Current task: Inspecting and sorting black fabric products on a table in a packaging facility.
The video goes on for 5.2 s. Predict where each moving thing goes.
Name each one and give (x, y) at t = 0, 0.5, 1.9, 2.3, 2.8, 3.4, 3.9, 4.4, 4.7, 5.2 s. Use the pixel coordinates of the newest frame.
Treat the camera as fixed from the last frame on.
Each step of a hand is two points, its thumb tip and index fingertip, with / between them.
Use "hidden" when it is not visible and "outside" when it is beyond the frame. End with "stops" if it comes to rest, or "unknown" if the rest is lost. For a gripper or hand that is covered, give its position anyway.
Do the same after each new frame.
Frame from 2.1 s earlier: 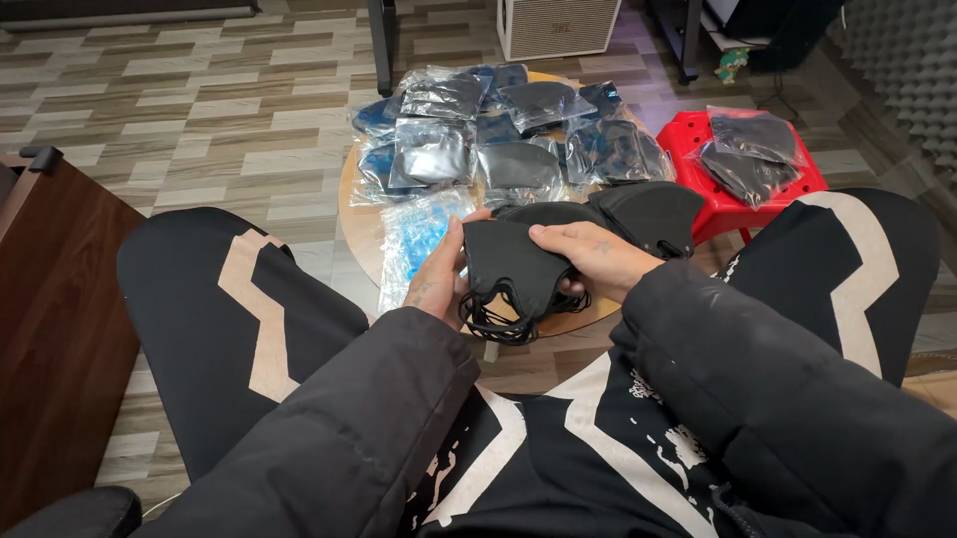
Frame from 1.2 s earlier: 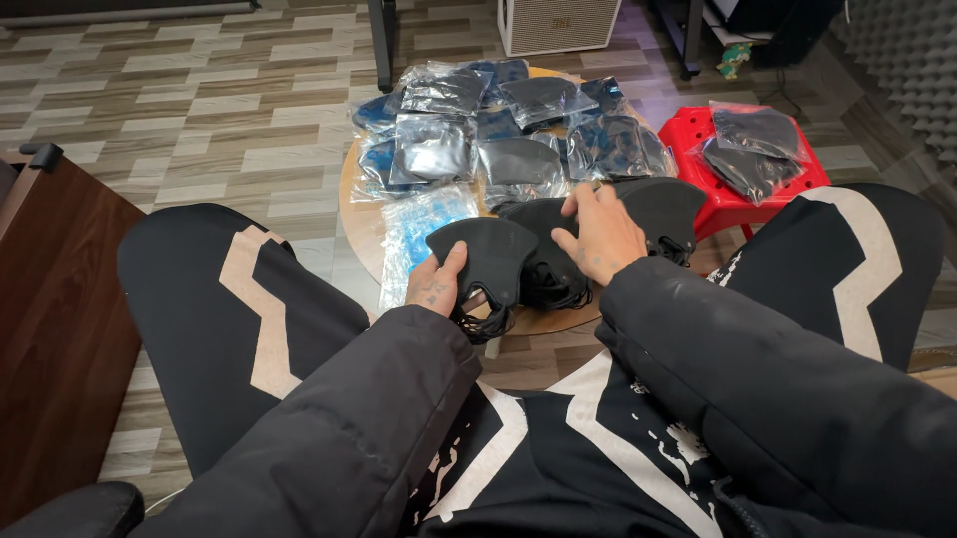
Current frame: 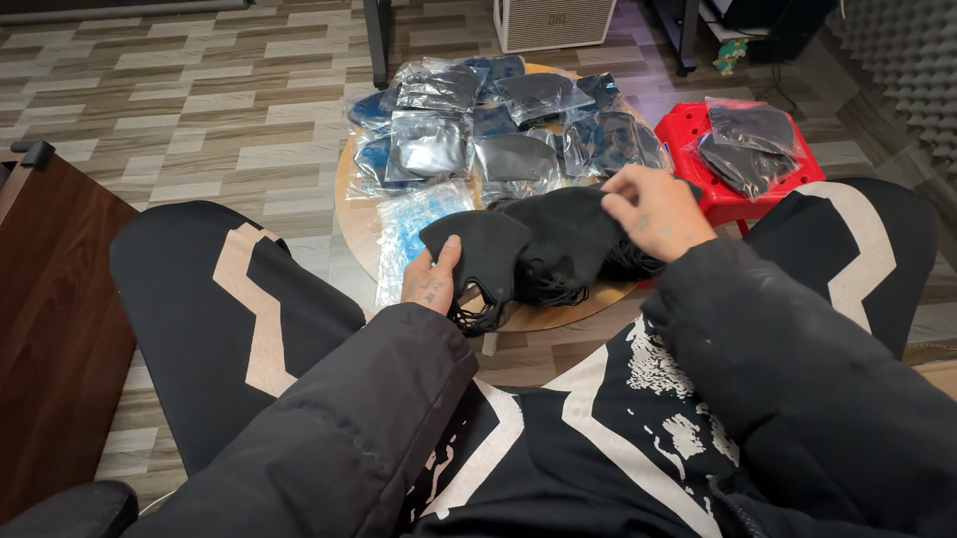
stack of black face masks: (480, 257) (480, 263) (510, 264) (513, 270) (480, 261) (486, 265) (487, 264) (477, 257) (490, 268) (509, 265)
black face mask: (580, 227) (504, 263) hidden hidden hidden hidden hidden hidden hidden hidden
black face mask: hidden hidden hidden hidden (538, 227) (547, 218) (552, 214) (564, 275) (509, 259) (512, 256)
left hand: (457, 238)/(443, 245) (480, 235)/(466, 233) (461, 210)/(487, 204) (505, 232)/(497, 246) (465, 242)/(443, 251) (473, 243)/(446, 250) (475, 243)/(447, 248) (460, 238)/(442, 240) (488, 237)/(470, 233) (500, 226)/(484, 238)
right hand: (608, 203)/(607, 194) (528, 239)/(527, 232) (528, 225)/(519, 250) (520, 227)/(523, 242) (552, 232)/(563, 208) (569, 227)/(583, 192) (583, 193)/(578, 182) (570, 237)/(559, 235) (529, 236)/(533, 227) (532, 227)/(539, 221)

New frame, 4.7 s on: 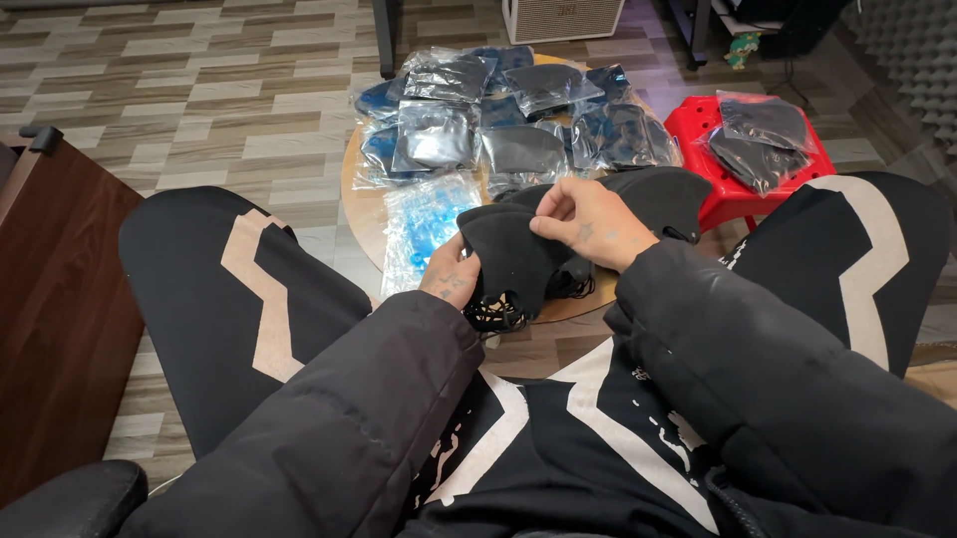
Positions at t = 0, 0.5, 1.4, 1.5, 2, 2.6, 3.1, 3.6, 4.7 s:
stack of black face masks: (496, 259) (516, 255) (518, 248) (520, 252) (492, 256) (494, 258) (481, 247) (497, 260) (519, 248)
black face mask: hidden hidden hidden hidden (549, 213) (557, 213) (594, 212) (512, 248) hidden
left hand: (495, 227)/(477, 223) (509, 215)/(492, 228) (459, 196)/(485, 195) (484, 200)/(495, 227) (476, 231)/(449, 240) (485, 232)/(455, 238) (461, 224)/(439, 231) (495, 226)/(481, 225) (459, 197)/(490, 190)
right hand: (536, 226)/(541, 217) (539, 218)/(546, 212) (536, 204)/(534, 231) (531, 199)/(534, 224) (568, 224)/(586, 193) (580, 213)/(597, 196) (630, 178)/(626, 172) (543, 223)/(551, 219) (537, 212)/(527, 234)

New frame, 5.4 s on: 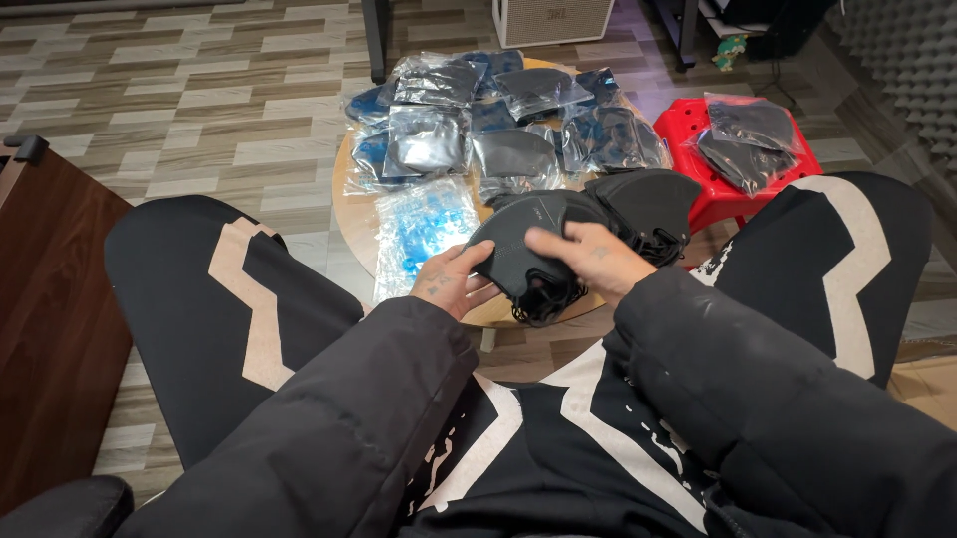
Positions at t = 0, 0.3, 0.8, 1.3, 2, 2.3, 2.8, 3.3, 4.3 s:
stack of black face masks: (528, 251) (538, 245) (543, 244) (543, 243) (545, 246) (545, 244) (544, 246) (540, 251) (537, 204)
clear plastic bag with blue print: (425, 233) (425, 233) (425, 233) (425, 233) (425, 233) (425, 233) (425, 233) (448, 232) (463, 277)
left hand: (496, 242)/(489, 243) (437, 232)/(416, 240) (416, 265)/(405, 263) (421, 258)/(404, 245) (400, 298)/(433, 281) (463, 295)/(423, 219) (463, 237)/(407, 234) (454, 244)/(433, 243) (496, 242)/(484, 232)
right hand: (510, 233)/(520, 239) (531, 234)/(545, 226) (548, 230)/(559, 225) (551, 229)/(561, 226) (551, 234)/(564, 229) (552, 233)/(565, 229) (551, 236)/(562, 230) (546, 238)/(557, 228) (547, 197)/(542, 186)

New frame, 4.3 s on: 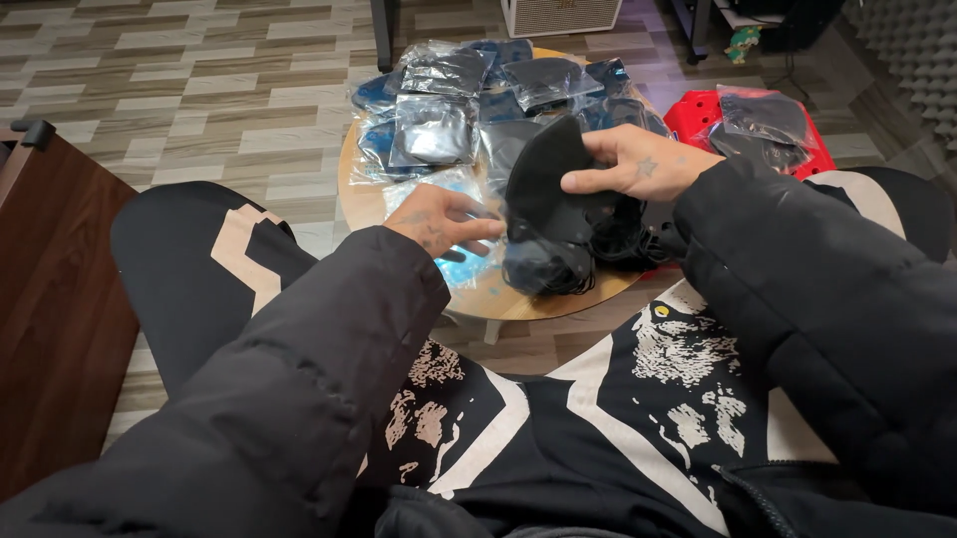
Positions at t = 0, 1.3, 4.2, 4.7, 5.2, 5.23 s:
stack of black face masks: (547, 194) (530, 226) hidden hidden hidden hidden
clear plastic bag with blue print: (505, 247) (516, 221) hidden hidden hidden hidden
left hand: (505, 232)/(493, 222) (495, 211)/(480, 198) (547, 224)/(541, 221) (540, 223)/(539, 220) stops
right hand: (558, 187)/(553, 176) (559, 212)/(551, 209) unknown

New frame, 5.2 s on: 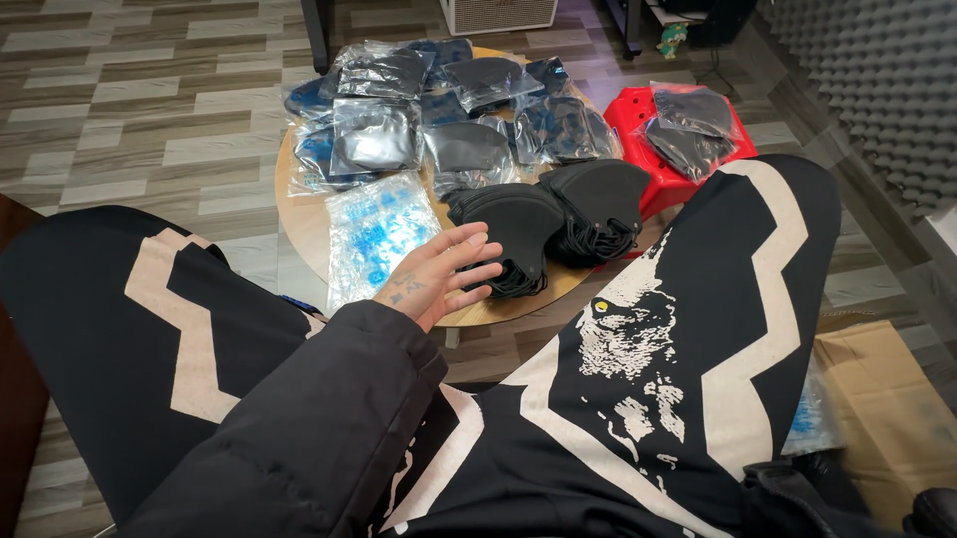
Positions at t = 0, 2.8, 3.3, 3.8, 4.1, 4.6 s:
stack of clear plastic bags with blue print: hidden hidden hidden (685, 80) (448, 156) (439, 216)
left hand: (484, 237)/(484, 231) (428, 296)/(412, 273) (441, 280)/(422, 263) (490, 145)/(502, 144) (463, 149)/(478, 149) (405, 211)/(374, 227)

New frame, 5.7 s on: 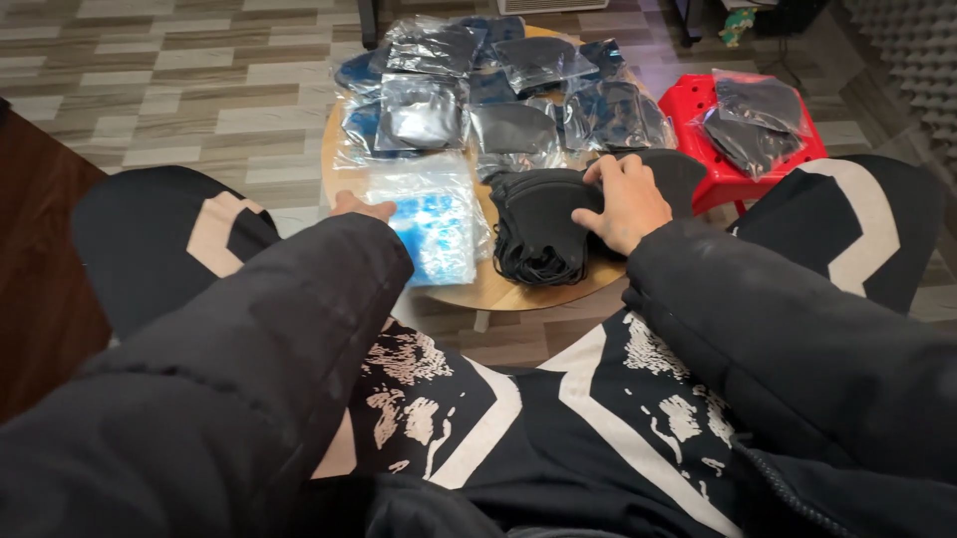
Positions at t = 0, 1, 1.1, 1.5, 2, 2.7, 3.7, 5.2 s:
stack of clear plastic bags with blue print: (426, 224) (410, 214) stops
black face mask: (550, 212) (559, 204) (536, 223) (480, 241) (486, 241) (487, 240) (493, 248) (481, 246)
black face mask: hidden hidden hidden (545, 204) (545, 204) (562, 200) (504, 241) (487, 243)
left hand: (403, 212)/(363, 192) (492, 195)/(483, 185) (501, 186)/(494, 183) (460, 218)/(442, 227) (475, 228)/(456, 228) (475, 229)/(458, 230) (463, 177)/(478, 216) (466, 217)/(454, 234)
right hand: (578, 218)/(592, 186) (598, 184)/(595, 173) (568, 205)/(563, 192) (556, 208)/(554, 198) (578, 217)/(595, 189) (593, 195)/(604, 181) (543, 229)/(545, 227) (547, 205)/(550, 203)

